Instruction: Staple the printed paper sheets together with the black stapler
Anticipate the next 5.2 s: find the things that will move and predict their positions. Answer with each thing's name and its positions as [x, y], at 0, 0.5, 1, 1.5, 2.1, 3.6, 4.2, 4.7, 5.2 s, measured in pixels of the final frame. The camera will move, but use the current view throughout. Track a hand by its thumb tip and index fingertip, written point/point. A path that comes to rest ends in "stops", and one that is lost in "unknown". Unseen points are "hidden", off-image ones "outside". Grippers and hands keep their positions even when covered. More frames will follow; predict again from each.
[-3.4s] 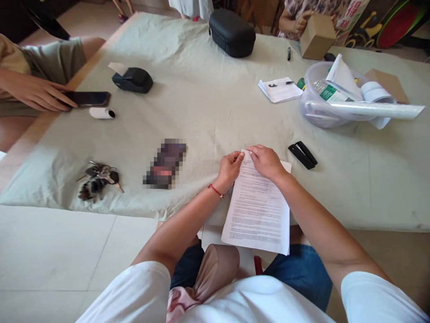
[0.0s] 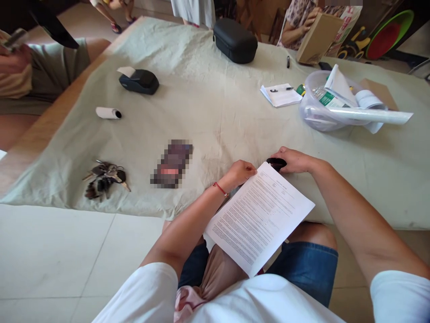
black stapler: [277, 163] [272, 152] [270, 156] [268, 157] [267, 153] stops
left hand: [256, 173]/[256, 177] [257, 173]/[256, 177] [250, 173]/[250, 175] [249, 175]/[247, 173] [249, 175]/[249, 174] [247, 170]/[247, 170] [247, 171]/[245, 169] [248, 171]/[247, 171] [251, 162]/[252, 166]
right hand: [280, 169]/[270, 161] [276, 160]/[268, 145] [275, 158]/[263, 156] [271, 159]/[261, 158] [274, 168]/[265, 167] [269, 157]/[270, 145] [265, 163]/[259, 158] [271, 162]/[265, 158] [264, 169]/[258, 162]

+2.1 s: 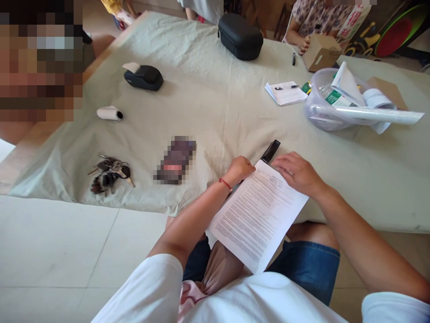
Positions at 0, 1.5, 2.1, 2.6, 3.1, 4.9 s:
left hand: [252, 173]/[251, 173] [250, 168]/[250, 168] [250, 169]/[248, 167] [250, 169]/[250, 169] [254, 160]/[255, 164] unknown
right hand: [278, 167]/[268, 166] [272, 156]/[273, 143] [268, 161]/[262, 157] [274, 161]/[268, 157] [267, 168]/[261, 161] [259, 146]/[258, 139]

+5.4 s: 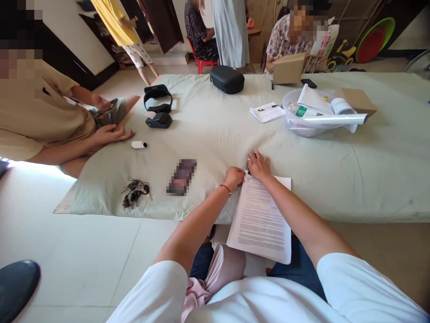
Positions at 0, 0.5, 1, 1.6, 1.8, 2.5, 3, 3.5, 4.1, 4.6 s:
stack of printed paper sheets: [261, 216] [261, 217] [257, 220] [263, 217] [260, 217] [256, 217] [257, 218] [261, 218] [255, 221] [257, 205]
left hand: [248, 171]/[245, 172] [246, 175]/[243, 175] [235, 188]/[234, 194] [236, 223]/[231, 216] [236, 226]/[236, 224] [237, 220]/[231, 226] [237, 223]/[236, 222] [234, 220]/[234, 220] [241, 226]/[241, 218] [246, 221]/[246, 211]
right hand: [249, 159]/[248, 153] [263, 160]/[264, 154] [278, 216]/[281, 214] [279, 221]/[275, 220] [275, 220]/[271, 218] [277, 223]/[277, 226] [277, 221]/[279, 219] [283, 219]/[283, 217] [276, 221]/[278, 218] [271, 221]/[266, 215]

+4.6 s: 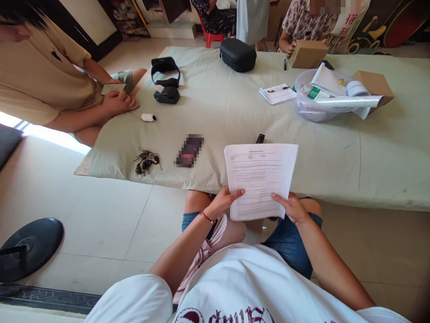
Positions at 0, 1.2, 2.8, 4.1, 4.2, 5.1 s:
stack of printed paper sheets: [259, 180] [271, 155] [264, 195] [264, 191] [264, 191] [258, 192]
right hand: [271, 194]/[267, 191] [280, 162]/[275, 157] [282, 185]/[280, 190] [282, 177]/[280, 181] [282, 177]/[281, 180] [278, 186]/[281, 184]

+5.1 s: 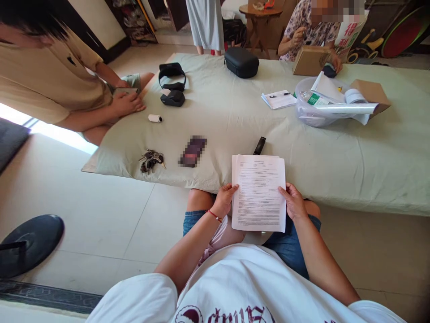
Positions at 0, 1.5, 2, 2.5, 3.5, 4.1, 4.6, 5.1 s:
stack of printed paper sheets: [259, 193] [266, 201] [270, 200] [266, 199] [281, 165] [278, 161] [275, 159] [267, 183]
left hand: [243, 184]/[238, 188] [244, 196]/[245, 195] [242, 196]/[244, 195] [242, 191]/[247, 194] [251, 174]/[250, 164] [253, 174]/[254, 165] [255, 174]/[255, 173] [247, 172]/[247, 179]

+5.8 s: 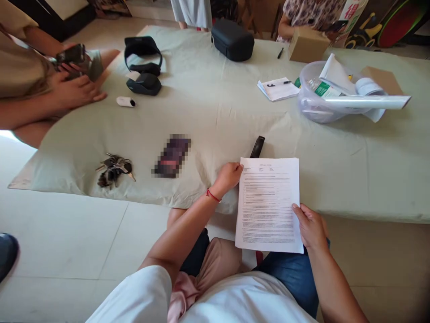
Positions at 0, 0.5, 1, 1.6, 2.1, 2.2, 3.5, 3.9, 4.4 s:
stack of printed paper sheets: [269, 205] [270, 205] [272, 209] [273, 204] [266, 205] [265, 208] [265, 213] [264, 212] [262, 211]
left hand: [246, 167]/[236, 177] [245, 162]/[242, 173] [240, 174]/[236, 181] [247, 171]/[244, 181] [250, 173]/[246, 183] [250, 173]/[244, 184] [250, 172]/[246, 182] [246, 180]/[242, 188] [241, 177]/[240, 186]
right hand: [291, 204]/[289, 213] [293, 210]/[290, 210] [295, 212]/[294, 210] unknown

